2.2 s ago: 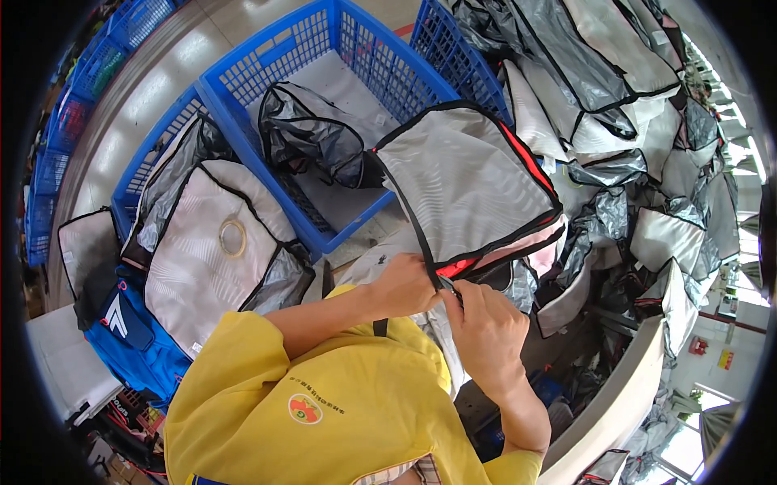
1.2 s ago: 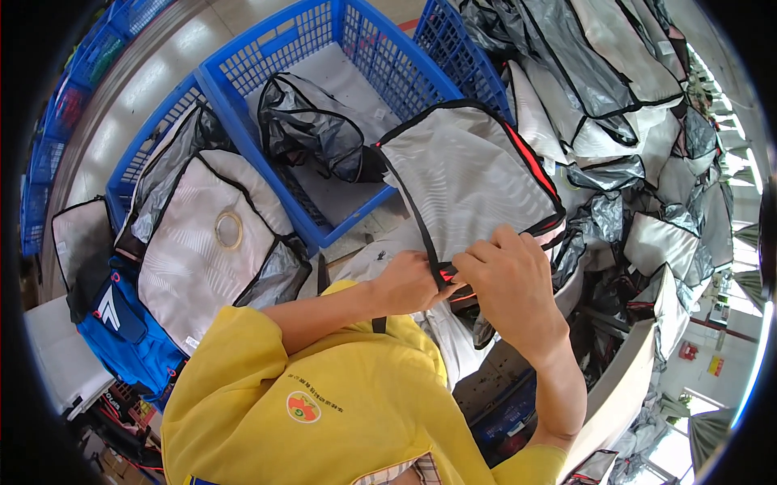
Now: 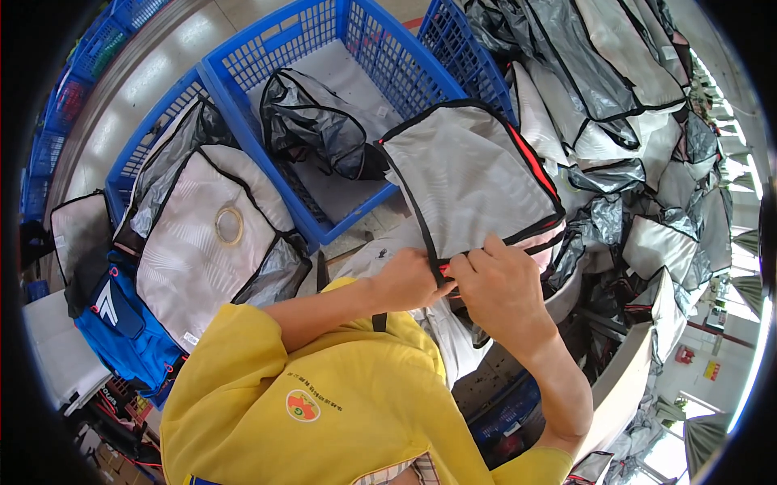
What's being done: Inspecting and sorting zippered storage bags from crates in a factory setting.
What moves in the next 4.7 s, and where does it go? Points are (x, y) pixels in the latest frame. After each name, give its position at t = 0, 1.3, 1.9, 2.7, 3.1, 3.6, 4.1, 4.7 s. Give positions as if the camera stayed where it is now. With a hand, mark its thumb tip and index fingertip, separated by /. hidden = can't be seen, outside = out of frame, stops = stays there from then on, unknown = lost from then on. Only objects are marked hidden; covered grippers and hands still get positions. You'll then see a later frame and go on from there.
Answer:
grey and pink zippered bag with black trim: (474, 192) (477, 202) (494, 228) (440, 189) (450, 205) (465, 221) (430, 190) (420, 183)
small black thread snips: hidden (483, 306) (534, 355) (507, 289) (494, 296) (489, 300) (488, 300) (497, 301)
left hand: (453, 290)/(445, 279) (450, 293)/(457, 273) (447, 265)/(452, 244) (286, 125)/(291, 142) (390, 142)/(380, 145) (506, 216)/(520, 209) (495, 218)/(502, 211) (492, 215)/(500, 208)
right hand: (465, 281)/(470, 280) (467, 293)/(459, 283) (536, 343)/(524, 329) (498, 278)/(508, 272) (484, 282)/(496, 274) (478, 289)/(492, 279) (480, 291)/(486, 281) (485, 287)/(483, 282)

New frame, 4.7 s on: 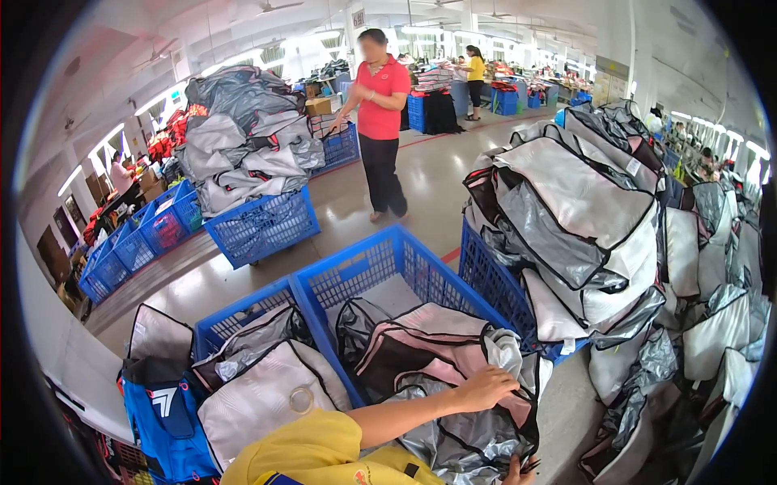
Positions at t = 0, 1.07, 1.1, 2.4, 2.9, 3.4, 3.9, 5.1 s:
small black thread snips: (531, 467) (524, 471) (523, 472) hidden (543, 464) (544, 460) (545, 456) (506, 461)
roll of clear tape: (301, 399) (301, 399) (301, 399) (301, 399) (302, 392) (302, 386) (385, 384) (428, 403)
left hand: (509, 395)/(516, 388) (502, 402)/(503, 392) (499, 404)/(501, 394) (423, 405)/(423, 393) (318, 417)/(316, 411) (317, 396)/(315, 392) (400, 401)/(396, 397) (432, 424)/(434, 419)
right hand: (516, 456)/(517, 455) (502, 465)/(519, 456) (496, 468)/(514, 458) (520, 473)/(540, 459) (516, 470)/(528, 456) (519, 468)/(531, 452) (523, 465)/(532, 448) (488, 456)/(502, 445)

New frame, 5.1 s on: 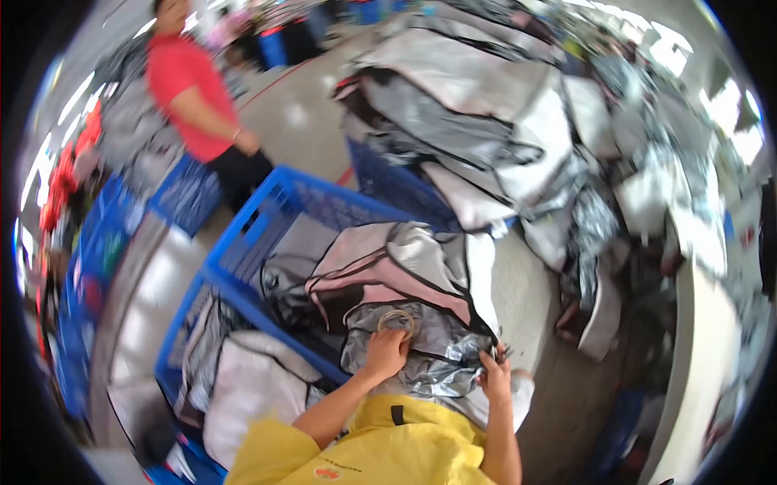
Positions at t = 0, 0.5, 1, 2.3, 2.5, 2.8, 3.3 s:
grey and pink zippered bag with black trim: (410, 303) (433, 302) (412, 305) (412, 297) stops
right hand: (482, 355)/(488, 338) (478, 355)/(489, 335) (476, 360)/(485, 342) (481, 351)/(479, 357) (482, 352)/(479, 359) (485, 352)/(481, 356) (488, 350)/(490, 369)

